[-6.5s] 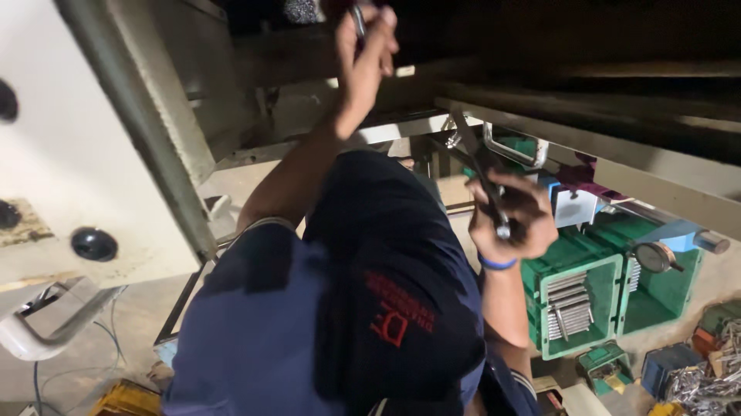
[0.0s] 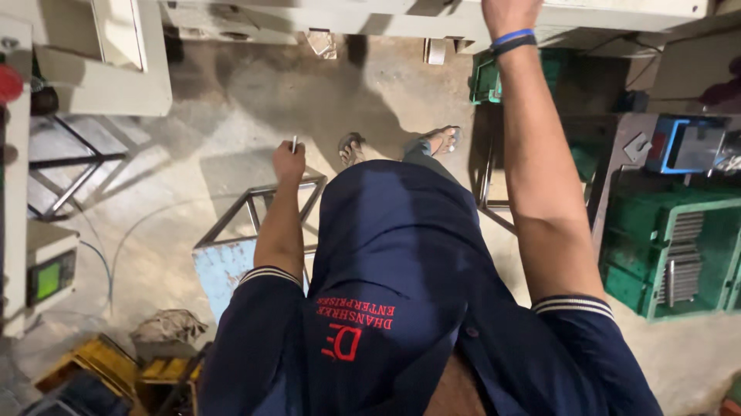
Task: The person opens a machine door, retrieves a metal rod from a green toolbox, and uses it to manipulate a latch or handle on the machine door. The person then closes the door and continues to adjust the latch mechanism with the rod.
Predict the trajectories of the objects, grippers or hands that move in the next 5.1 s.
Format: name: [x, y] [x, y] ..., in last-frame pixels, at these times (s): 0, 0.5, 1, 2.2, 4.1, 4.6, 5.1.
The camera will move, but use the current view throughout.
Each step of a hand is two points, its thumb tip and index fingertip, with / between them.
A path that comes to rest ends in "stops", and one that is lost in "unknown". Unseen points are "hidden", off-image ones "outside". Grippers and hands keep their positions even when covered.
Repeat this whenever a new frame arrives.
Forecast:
steel rod: hidden hidden hidden [478, 187] [610, 201] [616, 155] [595, 174]
steel rod: [294, 146] [315, 151] [323, 133] [454, 167] hidden [623, 136] [584, 155]
left hand: [304, 134]/[297, 140] [327, 145]/[318, 142] [331, 127]/[329, 125] [465, 183]/[456, 180] [602, 197]/[611, 187] [624, 152]/[621, 149] [587, 178]/[585, 171]

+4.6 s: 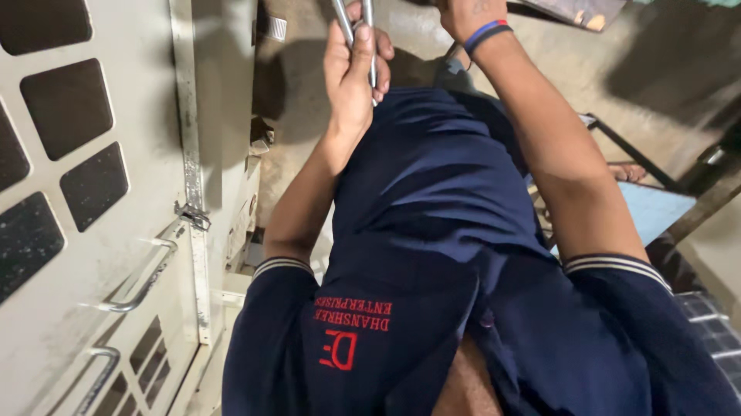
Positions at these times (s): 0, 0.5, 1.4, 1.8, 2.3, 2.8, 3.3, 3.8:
steel rod: [369, 35] [396, 44] [433, 108] [449, 131] [453, 133] [453, 135] [454, 140] [440, 143]
steel rod: [344, 21] [364, 64] [403, 114] [414, 141] [416, 147] [416, 156] [406, 127] [398, 136]
flat metal snap gauge: hidden hidden [454, 117] [437, 116] [452, 128] [452, 132] [445, 135] [431, 142]
left hand: [364, 33]/[366, 9] [396, 67]/[389, 55] [436, 127]/[427, 98] [434, 151]/[426, 128] [435, 151]/[421, 135] [424, 144]/[423, 135] [433, 142]/[413, 144] [421, 148]/[417, 132]

